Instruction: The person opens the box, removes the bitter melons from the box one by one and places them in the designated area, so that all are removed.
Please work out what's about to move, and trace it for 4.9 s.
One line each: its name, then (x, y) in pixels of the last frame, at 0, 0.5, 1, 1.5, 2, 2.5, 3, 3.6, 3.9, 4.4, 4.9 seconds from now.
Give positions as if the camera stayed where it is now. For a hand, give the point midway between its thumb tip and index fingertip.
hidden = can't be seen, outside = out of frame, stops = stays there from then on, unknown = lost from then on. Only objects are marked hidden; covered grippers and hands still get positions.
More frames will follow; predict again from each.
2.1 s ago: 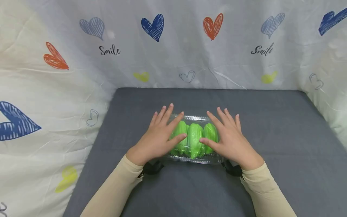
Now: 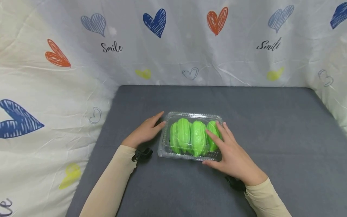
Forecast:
clear plastic clamshell box lid: (192, 133) (192, 133) (192, 133) (193, 134) (192, 134) (192, 134) (193, 132) (193, 129) (195, 126) (196, 120) (195, 114)
right hand: (203, 147) (205, 148) (206, 148) (209, 147) (210, 147) (211, 147) (213, 146) (215, 143) (220, 135) (228, 132) (230, 122)

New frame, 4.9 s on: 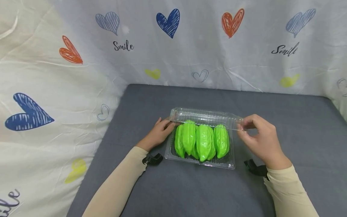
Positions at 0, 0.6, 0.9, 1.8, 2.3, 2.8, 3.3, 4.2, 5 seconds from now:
clear plastic clamshell box lid: (205, 117) (206, 103) (205, 98) (205, 93) (203, 94) (203, 98) (202, 101) (200, 104) (200, 104)
right hand: (241, 127) (238, 113) (236, 107) (232, 99) (229, 99) (228, 101) (226, 103) stops

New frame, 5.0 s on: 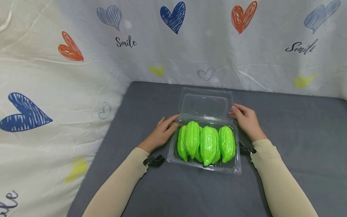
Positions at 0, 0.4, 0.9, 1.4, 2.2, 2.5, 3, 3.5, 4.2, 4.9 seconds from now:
right hand: (232, 105) (234, 105) (238, 106) (235, 107) (224, 114) (218, 120) (210, 128) (207, 135) (204, 133) (205, 132)

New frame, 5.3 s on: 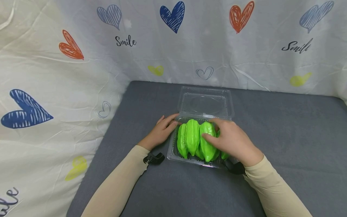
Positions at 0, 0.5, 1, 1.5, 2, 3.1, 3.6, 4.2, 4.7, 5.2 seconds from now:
green bitter melon: (208, 141) (214, 135) (221, 129) (231, 123) (239, 118) (247, 116) stops
right hand: (204, 129) (211, 122) (218, 116) (229, 109) (239, 104) (247, 104) (248, 106) stops

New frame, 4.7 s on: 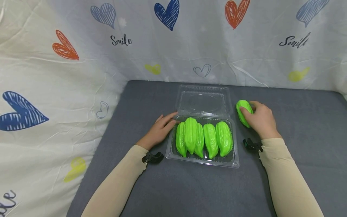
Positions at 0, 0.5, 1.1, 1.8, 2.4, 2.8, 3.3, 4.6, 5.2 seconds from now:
right hand: (245, 104) (245, 104) (247, 103) (245, 103) (240, 105) (232, 110) (226, 116) (218, 127) (220, 131)

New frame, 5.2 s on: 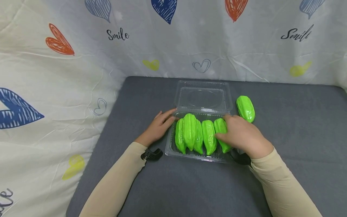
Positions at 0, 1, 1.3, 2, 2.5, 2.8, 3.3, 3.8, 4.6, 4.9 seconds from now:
green bitter melon: (222, 135) (224, 132) (224, 129) (230, 118) (240, 111) (245, 108) (252, 105) (258, 103) (263, 104) (263, 106)
right hand: (219, 128) (223, 126) (223, 122) (230, 116) (240, 105) (246, 101) (254, 98) (261, 97) (267, 99) (268, 100)

